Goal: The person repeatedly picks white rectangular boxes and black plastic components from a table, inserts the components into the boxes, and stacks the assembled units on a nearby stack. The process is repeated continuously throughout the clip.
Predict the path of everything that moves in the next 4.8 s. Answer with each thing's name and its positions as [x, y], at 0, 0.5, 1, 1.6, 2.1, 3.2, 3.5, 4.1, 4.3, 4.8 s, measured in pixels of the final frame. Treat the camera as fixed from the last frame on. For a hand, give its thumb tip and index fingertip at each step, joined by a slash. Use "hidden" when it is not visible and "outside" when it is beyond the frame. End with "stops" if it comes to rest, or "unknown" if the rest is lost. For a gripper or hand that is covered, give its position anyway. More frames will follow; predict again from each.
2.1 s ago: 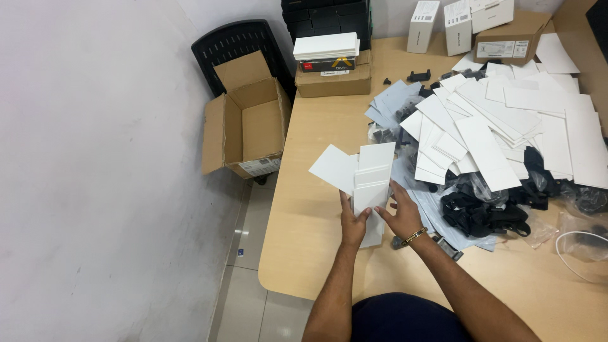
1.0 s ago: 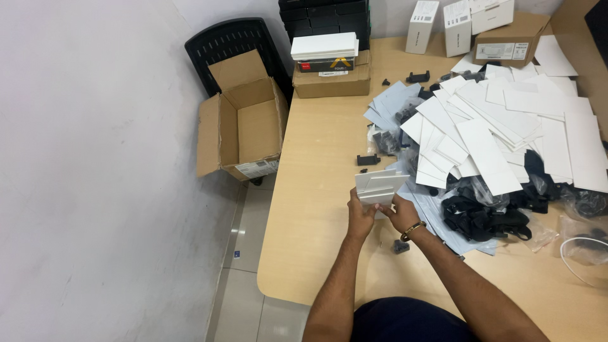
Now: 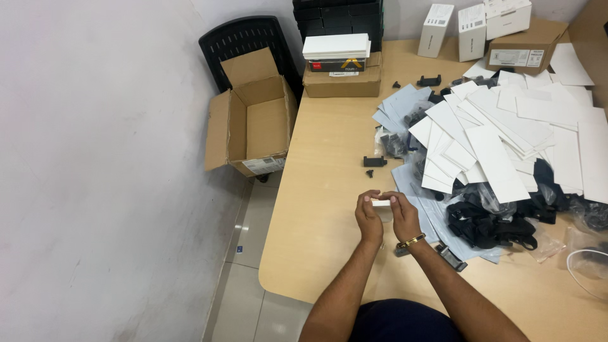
bunch of flat white cards: [381, 205] [381, 212] [383, 202] [338, 66] [330, 45] [339, 40] stops
left hand: [365, 197]/[378, 195] [365, 198]/[375, 204] [372, 176]/[367, 174] [316, 89]/[316, 88] [310, 72]/[297, 63] [412, 234]/[414, 220] [422, 237]/[423, 233] [452, 189]/[434, 173] [463, 179]/[439, 156] [459, 172]/[435, 142]
right hand: [392, 197]/[385, 195] [389, 216]/[386, 202] [400, 187]/[407, 182] [376, 79]/[377, 82] [356, 52]/[359, 57] [423, 202]/[434, 197] [455, 216]/[466, 210] [476, 212]/[486, 205] [484, 200]/[499, 194] [468, 186]/[498, 170]

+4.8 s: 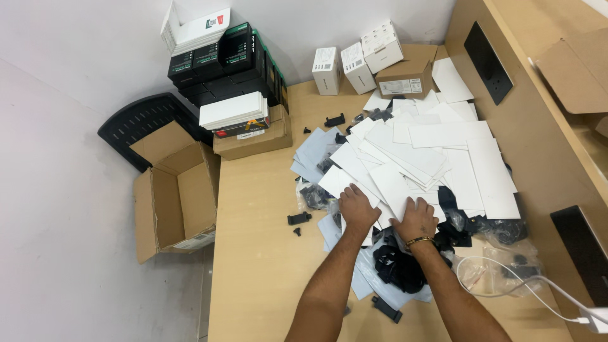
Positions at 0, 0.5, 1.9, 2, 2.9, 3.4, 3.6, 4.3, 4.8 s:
bunch of flat white cards: [385, 199] [381, 204] [329, 256] [324, 257] [325, 273] [327, 274] [327, 279] stops
left hand: [377, 210]/[349, 185] [372, 200]/[352, 199] [322, 275]/[313, 259] [318, 275]/[308, 258] [326, 279]/[311, 261] [302, 272]/[315, 264] [303, 273]/[316, 264] stops
right hand: [389, 222]/[411, 199] [380, 219]/[406, 205] [336, 269]/[336, 252] [333, 269]/[332, 253] [329, 279]/[328, 260] [326, 275]/[327, 265] [332, 282]/[331, 267] [332, 285]/[331, 272] [333, 288]/[334, 275]

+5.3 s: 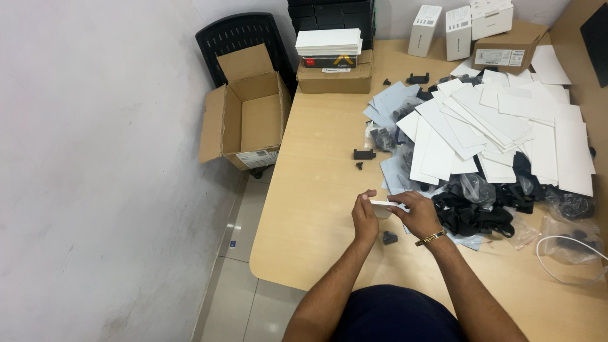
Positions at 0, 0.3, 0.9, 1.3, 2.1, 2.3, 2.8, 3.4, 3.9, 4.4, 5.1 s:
bunch of flat white cards: [383, 206] [383, 206] [395, 193] [397, 189] [343, 113] [328, 76] [319, 54] [319, 49] [330, 35] stops
left hand: [364, 195]/[374, 194] [363, 195]/[374, 194] [340, 201]/[341, 199] [356, 212]/[361, 212] [306, 126]/[310, 126] [294, 88]/[297, 89] [290, 65]/[292, 71] [296, 61]/[296, 61] [338, 89]/[337, 85] [406, 166]/[404, 158] [441, 152]/[412, 142]
right hand: [386, 210]/[389, 198] [388, 209]/[390, 199] [429, 185]/[434, 181] [442, 190]/[441, 192] [384, 124]/[383, 123] [366, 88]/[366, 88] [349, 59]/[352, 60] [341, 63]/[347, 55] [362, 82]/[370, 73] [446, 161]/[456, 156] [458, 169]/[469, 163]

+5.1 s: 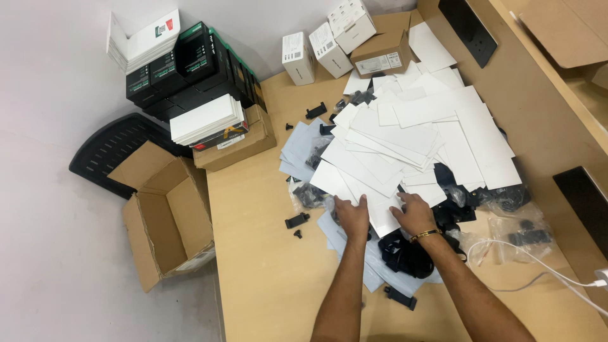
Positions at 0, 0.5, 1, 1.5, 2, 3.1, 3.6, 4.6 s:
bunch of flat white cards: [361, 195] [362, 193] [358, 186] [350, 235] [335, 255] [326, 274] [322, 284] [326, 283]
left hand: [367, 198]/[336, 195] [366, 192]/[340, 197] [370, 193]/[344, 194] [352, 251]/[339, 234] [344, 288]/[329, 273] [322, 287]/[306, 274] [306, 294]/[306, 277] [303, 284]/[318, 281]
right hand: [392, 209]/[400, 195] [387, 219]/[387, 196] [380, 232]/[374, 213] [383, 230]/[394, 220] [345, 282]/[349, 252] [332, 279]/[330, 264] [324, 294]/[323, 265] [334, 281]/[325, 281]

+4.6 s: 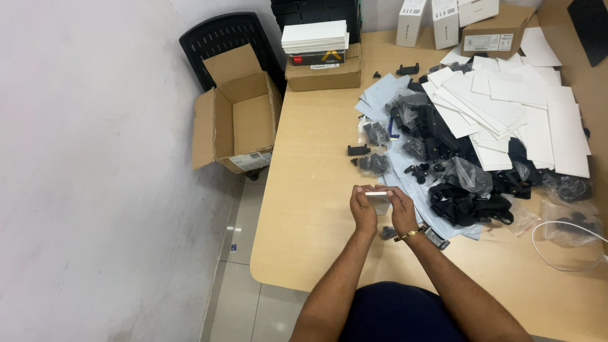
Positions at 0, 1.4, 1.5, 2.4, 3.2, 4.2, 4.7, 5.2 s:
bunch of flat white cards: [377, 197] [379, 196] [379, 196] [373, 177] [316, 67] [308, 54] [308, 57] [307, 42]
left hand: [359, 189]/[371, 192] [360, 184]/[373, 187] [361, 183]/[374, 186] [340, 207]/[346, 205] [287, 88]/[290, 91] [290, 70]/[270, 57] [289, 66]/[272, 60] [376, 183]/[359, 165]
right hand: [389, 192]/[379, 192] [389, 197]/[390, 186] [389, 196]/[390, 187] [420, 172]/[419, 174] [352, 72]/[354, 72] [328, 65]/[334, 55] [336, 70]/[342, 58] [368, 160]/[377, 148]

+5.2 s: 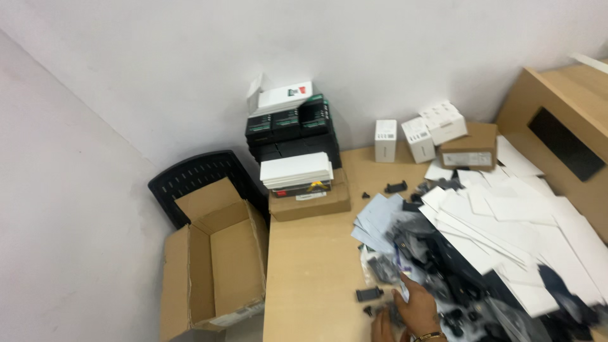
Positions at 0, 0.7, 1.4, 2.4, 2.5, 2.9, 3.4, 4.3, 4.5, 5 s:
bunch of flat white cards: hidden [526, 292] [539, 273] outside outside outside outside outside outside outside
left hand: [411, 321]/[384, 296] outside outside/[536, 333] outside outside outside/[448, 326] outside/[465, 341] outside outside/[454, 339] outside/[387, 326]
right hand: [394, 290]/[401, 272] [529, 333]/[542, 316] [514, 295]/[554, 279] outside outside outside outside outside outside outside

